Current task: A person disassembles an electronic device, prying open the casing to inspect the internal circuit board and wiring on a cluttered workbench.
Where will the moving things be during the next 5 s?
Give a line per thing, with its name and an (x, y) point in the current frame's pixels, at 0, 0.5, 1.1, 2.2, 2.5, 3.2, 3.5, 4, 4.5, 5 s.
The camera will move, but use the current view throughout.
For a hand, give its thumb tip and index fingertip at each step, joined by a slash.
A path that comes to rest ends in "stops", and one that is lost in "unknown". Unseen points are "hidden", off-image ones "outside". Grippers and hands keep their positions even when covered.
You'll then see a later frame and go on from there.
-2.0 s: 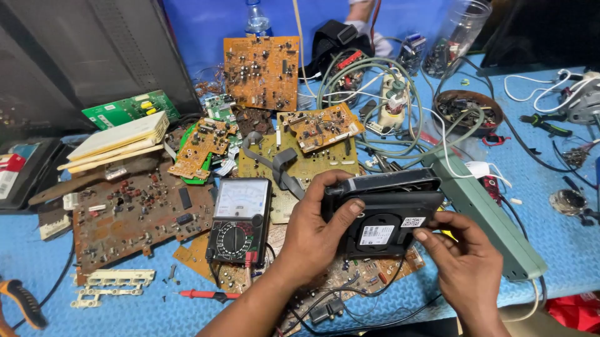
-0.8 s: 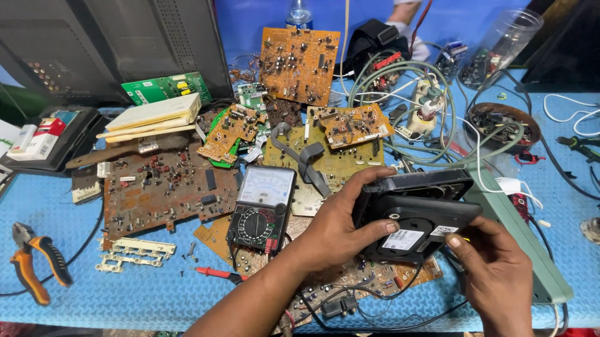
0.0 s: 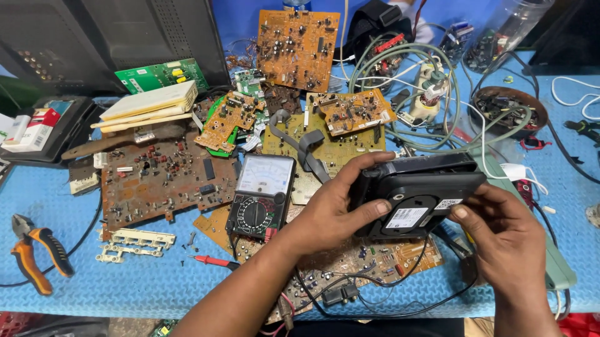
black router back cover with white labels: (417, 208) (417, 207) (417, 209) (412, 205) (420, 207) (435, 217) (441, 219) (443, 234) (438, 240) (423, 242)
black router body with circuit board and antennas: (412, 171) (412, 171) (415, 177) (409, 170) (421, 168) (434, 178) (440, 180) (445, 193) (442, 198) (424, 208)
left hand: (385, 206)/(390, 156) (385, 203)/(389, 157) (389, 208)/(394, 167) (379, 200)/(386, 157) (385, 200)/(393, 153) (397, 215)/(400, 168) (405, 219)/(407, 171) (428, 228)/(423, 189) (418, 225)/(417, 194) (431, 261)/(420, 195)
right hand: (458, 212)/(475, 188) (454, 209)/(473, 189) (453, 211)/(474, 189) (448, 204)/(453, 172) (460, 209)/(466, 176) (474, 209)/(474, 175) (475, 203)/(484, 173) (486, 214)/(487, 187) (479, 222)/(479, 192) (433, 233)/(458, 193)

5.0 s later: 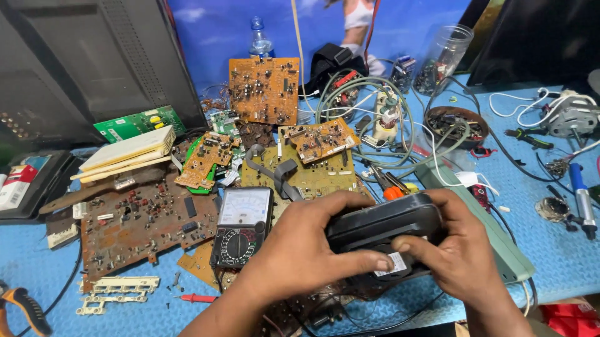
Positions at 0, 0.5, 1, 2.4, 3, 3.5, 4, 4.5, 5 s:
black router back cover with white labels: (386, 251) (362, 196) (396, 214) (399, 206) (402, 217) (388, 203) (396, 206) (402, 210) (403, 217)
black router body with circuit board and antennas: (382, 220) (363, 145) (389, 197) (388, 192) (391, 209) (378, 182) (414, 216) (420, 222) (421, 229)
left hand: (385, 265)/(375, 208) (328, 203)/(317, 173) (377, 251)/(348, 219) (384, 240)/(367, 221) (396, 249)/(377, 206) (372, 228)/(359, 207) (387, 266)/(373, 219) (400, 268)/(383, 228) (401, 279)/(381, 231)
right hand: (397, 242)/(414, 204) (482, 168)/(449, 146) (492, 153)/(415, 167) (475, 138)/(402, 140) (484, 146)/(404, 144) (526, 146)/(446, 98) (537, 130)/(432, 122) (536, 125)/(435, 122) (534, 132)/(444, 146)

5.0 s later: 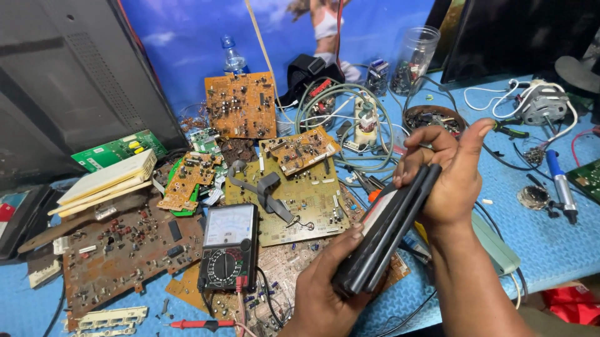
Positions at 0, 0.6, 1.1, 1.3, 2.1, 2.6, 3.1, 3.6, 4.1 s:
black router back cover with white labels: (377, 221) (370, 219) (354, 238) (351, 240) (358, 248) (353, 238) (339, 229) (343, 238) (341, 239)
black router body with circuit board and antennas: (395, 230) (354, 217) (327, 212) (326, 214) (334, 228) (322, 213) (302, 195) (309, 209) (308, 210)
left hand: (382, 281)/(358, 236) (364, 274)/(345, 229) (338, 276)/(321, 234) (334, 274)/(317, 235) (346, 284)/(326, 242) (338, 269)/(319, 241) (306, 227)/(300, 207) (292, 221)/(304, 217) (301, 229)/(289, 211)
right hand: (488, 127)/(411, 146) (503, 136)/(403, 128) (400, 201)/(412, 180) (397, 208)/(410, 183) (407, 190)/(386, 178) (406, 179)/(385, 170) (380, 225)/(381, 172) (369, 235)/(373, 192) (364, 232)/(371, 193)

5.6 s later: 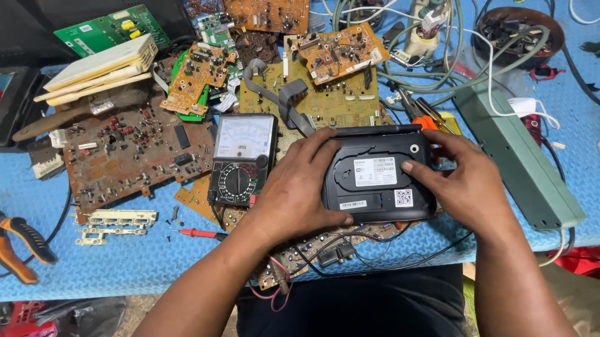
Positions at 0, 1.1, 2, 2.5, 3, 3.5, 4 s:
black router back cover with white labels: (377, 177) (380, 175) (388, 160) (403, 139) (420, 113) (417, 118) (429, 127)
black router body with circuit board and antennas: (375, 134) (371, 200) stops
left hand: (350, 225)/(338, 142) (352, 224)/(338, 144) (341, 132)/(338, 112) (377, 66)/(368, 75) (385, 141)/(383, 110) (366, 116)/(370, 96) (378, 103)/(402, 95)
right hand: (407, 164)/(422, 132) (421, 147)/(424, 121) (456, 149)/(445, 137) (457, 162)/(447, 152) (455, 168)/(458, 155) (497, 140)/(479, 126) (497, 123)/(503, 104)

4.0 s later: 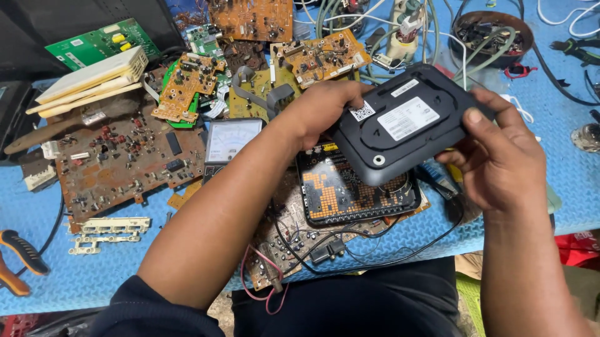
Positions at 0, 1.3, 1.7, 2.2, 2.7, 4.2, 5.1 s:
black router back cover with white labels: (408, 123) (375, 168) (389, 155) (405, 145) (413, 132) (440, 137) (358, 171)
black router body with circuit board and antennas: (356, 187) (356, 187) (315, 192) (344, 180) (340, 178) (336, 177) (334, 185)
left hand: (359, 101)/(382, 94) (326, 124)/(338, 116) (277, 142)/(289, 120) (300, 177)/(297, 136) (304, 171)/(286, 128) (306, 163)/(292, 125) (295, 165)/(296, 139)
right hand: (469, 116)/(475, 98) (433, 185)/(437, 158) (448, 175)/(443, 156) (453, 172)/(437, 164) (446, 175)/(428, 160) (471, 74)/(464, 52) (308, 155)/(294, 137)

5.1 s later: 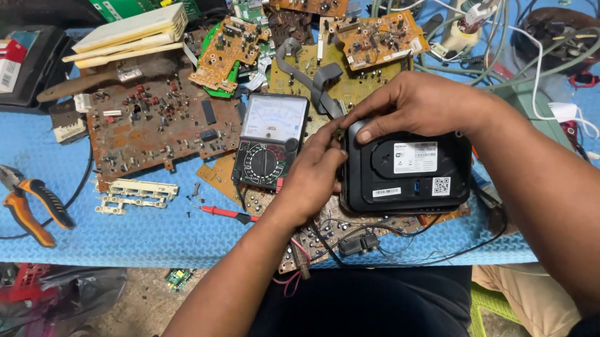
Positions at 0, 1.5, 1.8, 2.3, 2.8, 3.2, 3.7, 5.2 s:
black router back cover with white labels: (408, 166) (404, 166) (406, 166) (406, 169) (408, 169) (407, 170) (433, 173) (431, 164)
black router body with circuit board and antennas: (394, 178) (397, 172) (400, 172) (400, 172) (401, 170) (400, 170) (418, 169) (410, 175)
left hand: (342, 150)/(342, 123) (355, 167)/(350, 119) (355, 165)/(348, 118) (357, 172)/(346, 121) (365, 215)/(364, 122) (363, 170)/(343, 119) (371, 165)/(358, 141) (415, 188)/(421, 159)
right hand: (356, 141)/(341, 120) (451, 163)/(462, 140) (448, 160)/(463, 143) (453, 160)/(467, 144) (459, 163)/(468, 145) (455, 173)/(459, 154) (482, 157)/(474, 125) (436, 232)/(458, 130)

